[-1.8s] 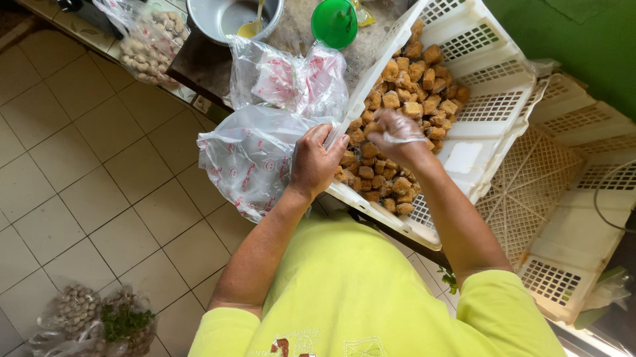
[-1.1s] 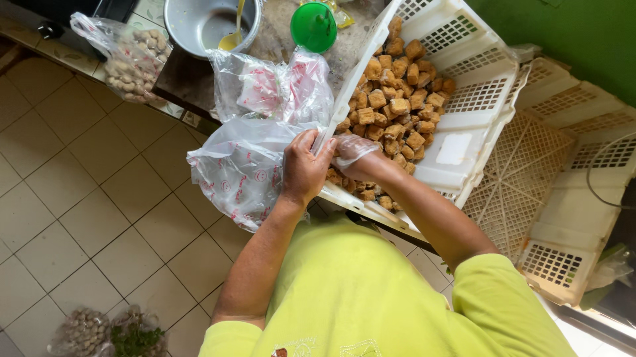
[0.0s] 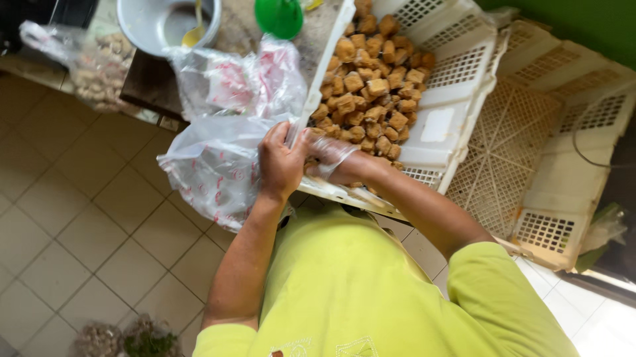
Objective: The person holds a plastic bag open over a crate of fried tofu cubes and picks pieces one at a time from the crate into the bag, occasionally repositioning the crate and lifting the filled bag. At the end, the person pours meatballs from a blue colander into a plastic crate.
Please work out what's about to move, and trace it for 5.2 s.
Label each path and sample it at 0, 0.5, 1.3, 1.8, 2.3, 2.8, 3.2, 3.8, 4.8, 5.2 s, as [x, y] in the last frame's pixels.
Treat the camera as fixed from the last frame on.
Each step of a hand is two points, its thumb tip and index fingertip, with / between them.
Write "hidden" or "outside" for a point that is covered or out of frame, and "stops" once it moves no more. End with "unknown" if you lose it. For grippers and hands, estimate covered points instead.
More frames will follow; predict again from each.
translucent plastic bag with red print: [216, 169] [217, 163] [250, 204] [257, 220] [264, 189] [255, 187] stops
left hand: [306, 129]/[294, 135] [306, 135]/[292, 130] [273, 231]/[276, 226] [289, 243]/[285, 234] [285, 211]/[288, 194] [304, 160]/[304, 145] [304, 165]/[307, 150] [301, 164]/[305, 151] stops
right hand: [308, 171]/[296, 149] [314, 174]/[317, 165] [386, 184]/[373, 168] [367, 117]/[367, 110] [371, 173]/[357, 162] [362, 183]/[354, 175] [378, 177]/[371, 172] [355, 21]/[358, 11] [337, 99]/[333, 73] [386, 80]/[389, 54]

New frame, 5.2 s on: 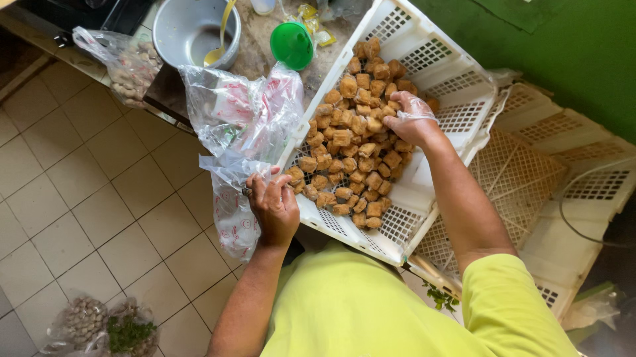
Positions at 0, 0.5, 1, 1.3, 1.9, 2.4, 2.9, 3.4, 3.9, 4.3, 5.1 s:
left hand: [284, 188]/[288, 178] [284, 184]/[288, 179] [288, 181]/[291, 178] [282, 185]/[288, 178] [271, 189]/[279, 187] [269, 190]/[281, 175] [294, 152]/[285, 147] [295, 150]/[285, 150] [289, 150]/[279, 154] [292, 151]/[279, 154] [293, 153]/[280, 156]
right hand: [384, 119]/[391, 95] [443, 241]/[456, 229] [457, 260]/[461, 262] [457, 257]/[460, 260] [439, 268]/[443, 270] [539, 269]/[549, 255] [424, 199]/[453, 185] [424, 199]/[446, 189] [420, 193]/[438, 183] [398, 152]/[391, 140] [417, 120]/[409, 114]

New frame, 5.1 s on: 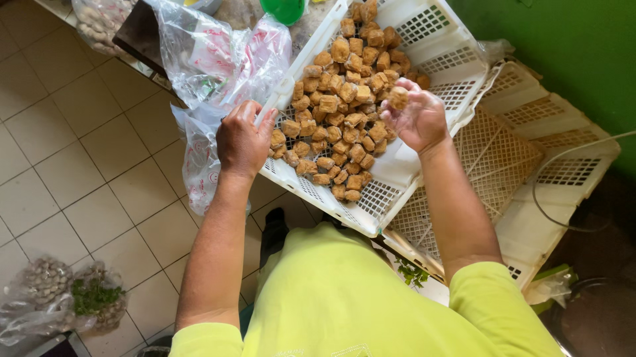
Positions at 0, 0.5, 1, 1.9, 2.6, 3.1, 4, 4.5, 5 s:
fried tofu cube: [397, 98] [440, 119] hidden hidden hidden hidden hidden hidden hidden
right hand: [407, 89]/[399, 83] [454, 106]/[447, 99] [339, 93]/[347, 79] [381, 162]/[374, 157] [314, 102]/[311, 103] [380, 92]/[378, 79] [356, 133]/[363, 115] [395, 111]/[396, 102] [354, 103]/[341, 78]

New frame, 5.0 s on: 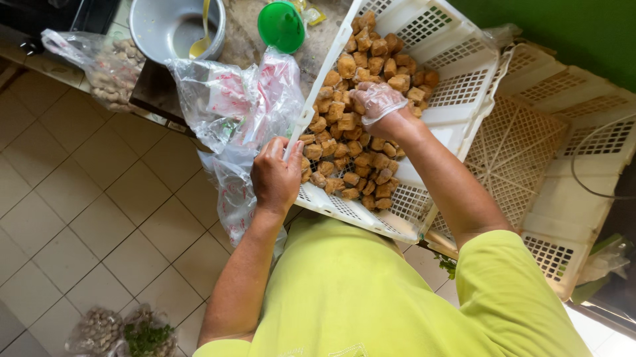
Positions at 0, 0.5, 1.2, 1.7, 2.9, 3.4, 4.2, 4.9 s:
translucent plastic bag with red print: [233, 193] [231, 192] [230, 197] [236, 193] [237, 195] [235, 192] [236, 193] [254, 218]
left hand: [301, 142]/[290, 147] [302, 141]/[292, 147] [303, 142]/[290, 149] [298, 140]/[287, 148] [297, 140]/[286, 146] [294, 141]/[285, 147] [292, 142]/[283, 148] [300, 125]/[285, 119]
right hand: [368, 114]/[351, 92] [338, 150]/[341, 142] [348, 143]/[352, 147] [386, 157]/[380, 147] [353, 133]/[339, 118] [339, 138]/[333, 121] [383, 102]/[386, 84] [404, 247]/[400, 240]

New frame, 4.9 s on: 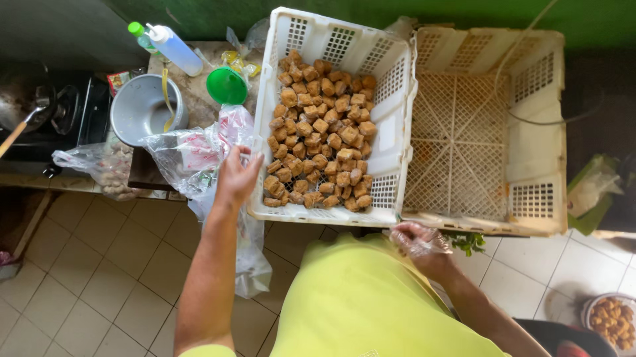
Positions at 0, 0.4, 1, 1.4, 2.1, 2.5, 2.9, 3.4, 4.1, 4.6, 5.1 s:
white plastic crate of fried tofu: [330, 124] [331, 123] [321, 136] [290, 140] [375, 125] [384, 114] [377, 113] [350, 112] [321, 132] [326, 124] [329, 125]
translucent plastic bag with red print: [246, 248] [212, 207] [200, 210] [165, 213] [246, 205] [248, 189] [241, 189] [237, 216] [194, 184] [173, 185] [197, 264]
left hand: [261, 156]/[250, 156] [275, 106]/[259, 105] [257, 122]/[259, 114] [222, 128]/[222, 113] [312, 93]/[304, 86] [330, 80]/[321, 77] [321, 82]/[314, 78] [272, 89]/[268, 78] [271, 117]/[268, 105] [275, 110]/[257, 111] [219, 246]/[210, 226]
right hand: [394, 234]/[391, 229] [399, 218]/[389, 221] [383, 217]/[378, 208] [374, 222]/[368, 208] [486, 227]/[465, 211] [487, 219]/[470, 208] [479, 215]/[461, 202] [452, 223]/[441, 206] [371, 216]/[366, 217] [385, 231]/[382, 240] [399, 94]/[406, 84]

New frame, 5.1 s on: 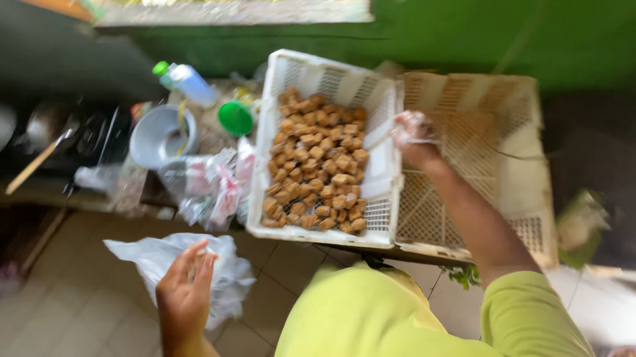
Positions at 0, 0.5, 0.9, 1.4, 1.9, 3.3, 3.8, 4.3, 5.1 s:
translucent plastic bag with red print: [189, 273] [263, 308] [272, 290] [268, 285] [219, 308] [221, 292] [229, 299] [249, 299] [224, 310]
left hand: [211, 257]/[204, 238] [320, 247]/[327, 250] [315, 245]/[326, 259] [324, 256]/[327, 259] [220, 283]/[223, 269] [228, 287]/[203, 274] [223, 298]/[208, 286] [242, 294]/[229, 280] [237, 307]/[230, 288]
right hand: [387, 126]/[394, 118] [354, 82]/[360, 74] [368, 70]/[361, 70] [369, 119]/[370, 109] [344, 231]/[346, 222] [345, 177]/[347, 169] [338, 173]/[333, 169] [330, 180]/[330, 175] [313, 191]/[309, 191]

